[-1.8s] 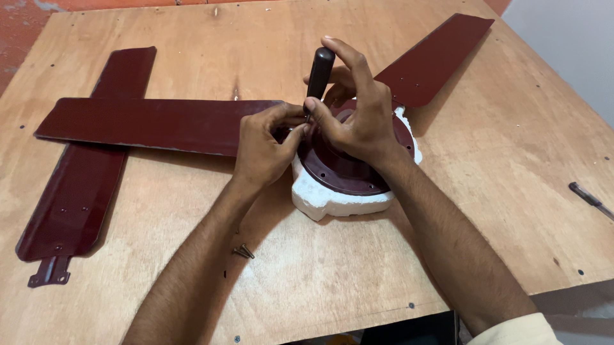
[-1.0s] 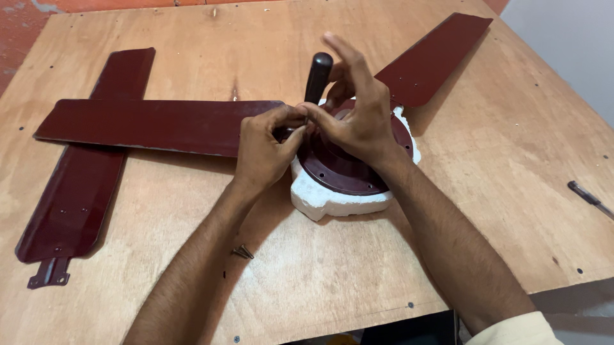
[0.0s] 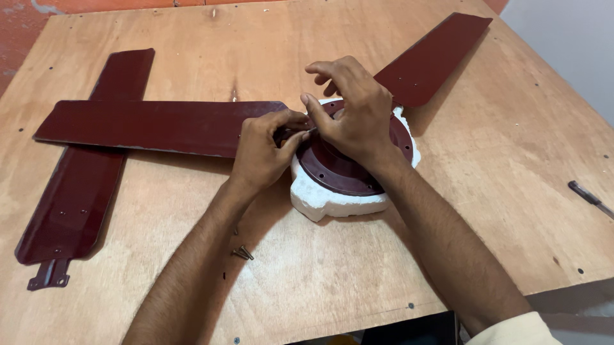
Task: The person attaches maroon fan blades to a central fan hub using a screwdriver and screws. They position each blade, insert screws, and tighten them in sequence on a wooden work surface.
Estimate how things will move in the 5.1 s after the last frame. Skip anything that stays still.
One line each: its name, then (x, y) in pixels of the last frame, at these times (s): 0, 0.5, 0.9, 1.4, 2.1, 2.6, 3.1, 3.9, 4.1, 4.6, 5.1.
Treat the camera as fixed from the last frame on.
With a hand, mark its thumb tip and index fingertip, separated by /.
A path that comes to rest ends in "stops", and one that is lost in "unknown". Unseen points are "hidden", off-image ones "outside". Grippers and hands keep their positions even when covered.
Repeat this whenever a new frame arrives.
black-handled screwdriver: (311, 96) (310, 108) (317, 78) (327, 69) (323, 71) (302, 89) (318, 80) (315, 80) (309, 78) (328, 77) (336, 81)
left hand: (304, 132)/(306, 116) (269, 100)/(264, 91) (287, 116)/(281, 102) (291, 136)/(288, 133) (257, 145)/(265, 149) (263, 105)/(224, 58) (284, 128)/(288, 97) (295, 111)/(300, 84) (299, 110)/(304, 84) (310, 106)/(308, 97) (313, 109)/(319, 96)
right hand: (304, 94)/(310, 70) (297, 109)/(309, 84) (302, 91)/(319, 73) (313, 79)/(325, 66) (308, 80)/(322, 68) (301, 97)/(316, 51) (311, 82)/(335, 38) (309, 85)/(327, 34) (300, 98)/(316, 40) (303, 95)/(336, 31) (312, 90)/(339, 35)

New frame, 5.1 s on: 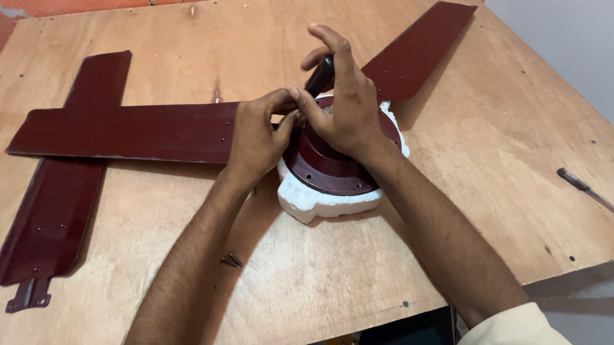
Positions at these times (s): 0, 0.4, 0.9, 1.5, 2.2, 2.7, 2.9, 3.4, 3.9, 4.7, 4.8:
black-handled screwdriver: (318, 80) (308, 77) (298, 76) (306, 83) (302, 81) stops
left hand: (297, 110)/(302, 96) (294, 108)/(294, 95) (288, 112)/(288, 93) (254, 171)/(262, 161) (259, 222)/(263, 195) (256, 203)/(252, 186) (256, 204)/(254, 188) stops
right hand: (294, 91)/(319, 33) (293, 89)/(323, 37) (290, 94)/(303, 34) (304, 91)/(316, 37) (293, 96)/(309, 40) (290, 94)/(306, 42) (300, 89)/(306, 40) (300, 90)/(312, 33) (300, 86)/(312, 32) (301, 85)/(310, 33) (308, 86)/(318, 32)

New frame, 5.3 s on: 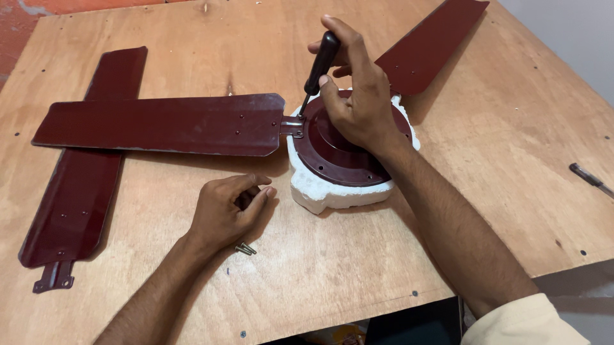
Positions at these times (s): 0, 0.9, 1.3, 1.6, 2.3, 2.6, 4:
right hand: (320, 76)/(334, 23) (319, 78)/(334, 21) (326, 74)/(342, 18) (319, 76)/(336, 18) (310, 79)/(343, 22) (308, 83)/(326, 30) (321, 77)/(348, 11)

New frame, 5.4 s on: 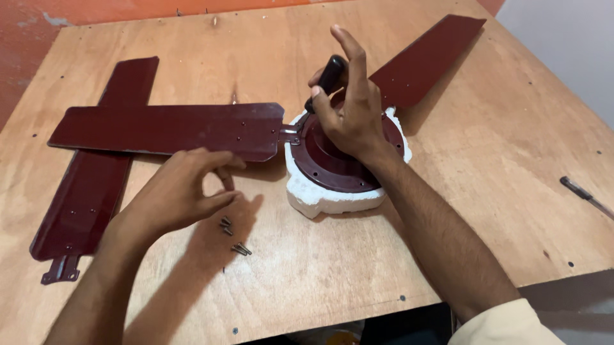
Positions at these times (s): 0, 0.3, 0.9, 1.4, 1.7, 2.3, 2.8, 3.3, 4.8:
black-handled screwdriver: (324, 86) (314, 85) (320, 82) (349, 75) (356, 83) (352, 85) (351, 87) stops
maroon fan blade: (173, 129) (173, 129) (173, 129) (173, 129) (164, 131) (63, 135) (88, 161) (102, 144) (94, 153)
left hand: (240, 194)/(242, 167) (222, 208)/(230, 180) (238, 233)/(241, 210) (208, 180)/(206, 172) (181, 140)/(172, 140) (27, 149)/(25, 135) (77, 159)/(40, 159) (129, 174)/(74, 154) (118, 179)/(47, 165)
right hand: (322, 90)/(342, 32) (311, 85)/(332, 34) (321, 77)/(344, 34) (360, 60)/(393, 25) (362, 58)/(388, 23) (358, 60)/(376, 29) (358, 60)/(373, 30) (357, 61)/(370, 32) (356, 61)/(365, 36)

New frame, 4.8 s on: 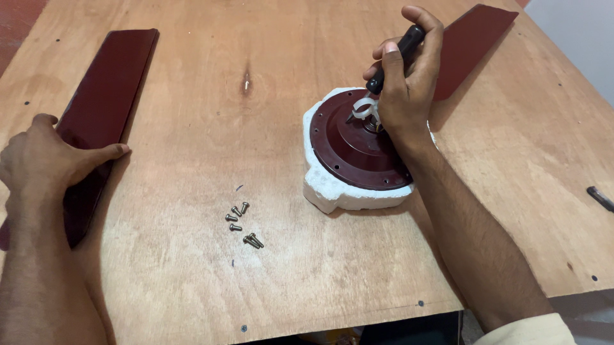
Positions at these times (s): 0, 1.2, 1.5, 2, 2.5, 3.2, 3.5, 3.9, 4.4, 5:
black-handled screwdriver: (381, 77) (381, 75) (381, 74) (372, 76) (371, 80) (419, 75) (419, 68) (416, 72) (389, 63) (381, 66)
maroon fan blade: (101, 125) (101, 124) (101, 125) (77, 184) stops
maroon fan blade: (467, 48) (467, 48) (467, 48) (467, 48) (467, 48) (467, 48) (248, 71) (243, 77) (184, 115) (175, 128)
round maroon fan hub: (364, 141) (364, 141) (364, 141) (364, 141) (364, 139) (413, 127) (413, 127) (410, 127) (394, 119) (385, 122)
white foam base: (356, 196) (356, 196) (356, 196) (356, 196) (350, 191) (405, 180) (405, 180) (403, 178) (382, 173) (371, 177)
left hand: (126, 154)/(51, 133) (129, 155)/(59, 148) (131, 157)/(65, 155) (286, 120)/(279, 85) (340, 91)/(354, 83) (319, 159)/(313, 112) (272, 120)/(276, 73) (254, 106)/(258, 94) (206, 143)/(214, 132) (204, 152)/(197, 143)
right hand: (393, 44)/(406, 17) (393, 44)/(406, 16) (391, 44)/(405, 15) (380, 47)/(390, 15) (380, 49)/(392, 17) (431, 43)/(445, 15) (431, 39)/(444, 12) (428, 41)/(441, 15) (398, 33)/(409, 7) (388, 33)/(401, 8)

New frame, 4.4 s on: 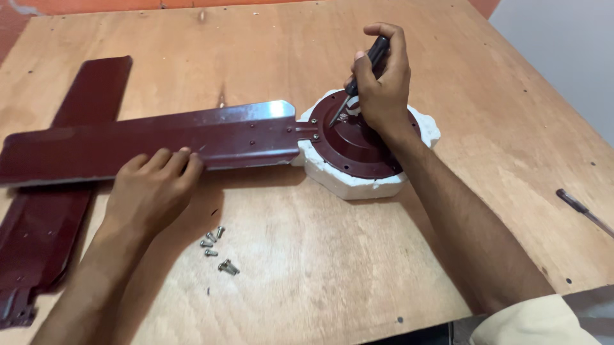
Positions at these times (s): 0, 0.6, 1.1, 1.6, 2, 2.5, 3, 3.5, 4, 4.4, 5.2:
black-handled screwdriver: (356, 82) (348, 85) (337, 82) (327, 98) (326, 106) (330, 103) (315, 101) (308, 95) (306, 93) (307, 91) (312, 92)
maroon fan blade: (158, 144) (149, 157) (146, 158) stops
round maroon fan hub: (364, 134) (355, 137) (351, 141) stops
left hand: (183, 169)/(190, 158) (181, 179)/(173, 170) (180, 184)/(175, 157) (231, 189)/(231, 168) (225, 183)/(226, 164) (226, 183)/(226, 163) (227, 183)/(226, 163) (157, 175)/(170, 143) (143, 177)/(133, 138) (141, 176)/(134, 139) (162, 184)/(165, 145)
right hand: (361, 55)/(368, 31) (352, 55)/(361, 33) (336, 56)/(351, 33) (308, 101)/(344, 71) (311, 114)/(345, 81) (314, 108)/(350, 76) (296, 114)/(319, 58) (289, 113)/(316, 59) (290, 105)/(311, 53) (304, 102)/(317, 53) (301, 103)/(318, 55)

